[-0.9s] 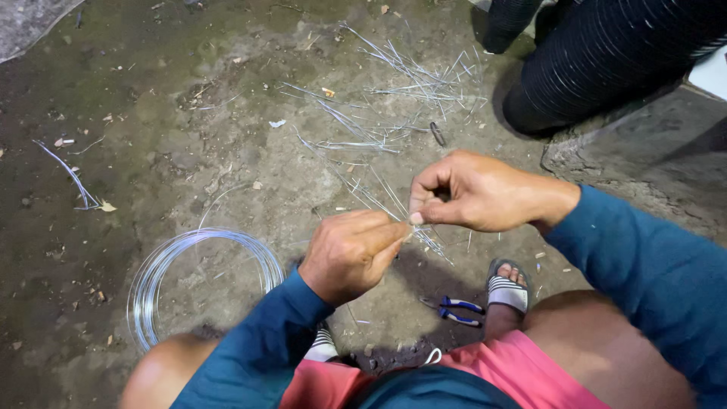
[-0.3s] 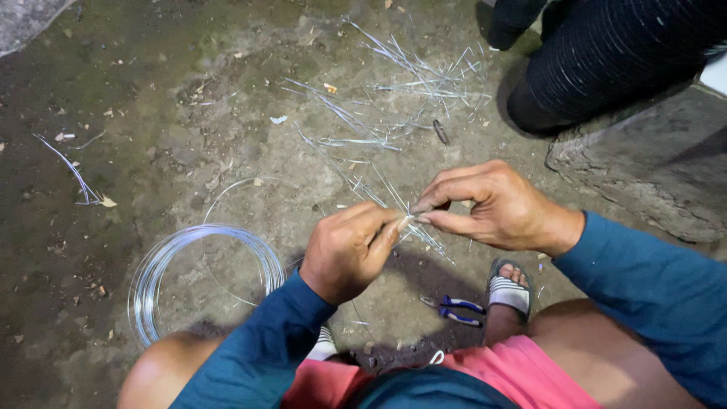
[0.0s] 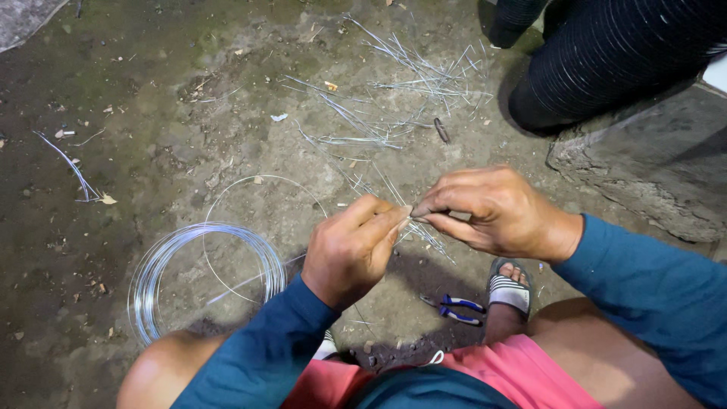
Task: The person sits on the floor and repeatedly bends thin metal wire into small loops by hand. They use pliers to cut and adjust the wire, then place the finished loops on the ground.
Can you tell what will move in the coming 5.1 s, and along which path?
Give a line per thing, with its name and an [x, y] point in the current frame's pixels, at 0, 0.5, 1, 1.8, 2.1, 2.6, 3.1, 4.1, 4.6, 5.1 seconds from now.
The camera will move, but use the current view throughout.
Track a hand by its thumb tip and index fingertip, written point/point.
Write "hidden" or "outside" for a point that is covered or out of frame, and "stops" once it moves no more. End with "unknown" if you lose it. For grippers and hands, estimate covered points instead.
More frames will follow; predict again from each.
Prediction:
thin curved metal wire strand: [409, 216] [412, 228] [418, 222] [418, 231] [418, 218] [414, 216] [424, 232] [442, 217] [423, 178] [309, 185]
left hand: [399, 227]/[408, 210] [408, 237]/[413, 233] [410, 240]/[408, 226] [408, 228]/[411, 245] [409, 220]/[409, 232] [405, 222]/[402, 221] [416, 240]/[412, 238] [430, 229]/[435, 227] [412, 193]/[428, 206] [320, 192]/[328, 189]
right hand: [429, 223]/[420, 212] [441, 239]/[427, 222] [434, 227]/[434, 215] [436, 238]/[432, 225] [439, 226]/[437, 213] [433, 223]/[428, 207] [441, 241]/[440, 221] [465, 223]/[468, 208] unknown

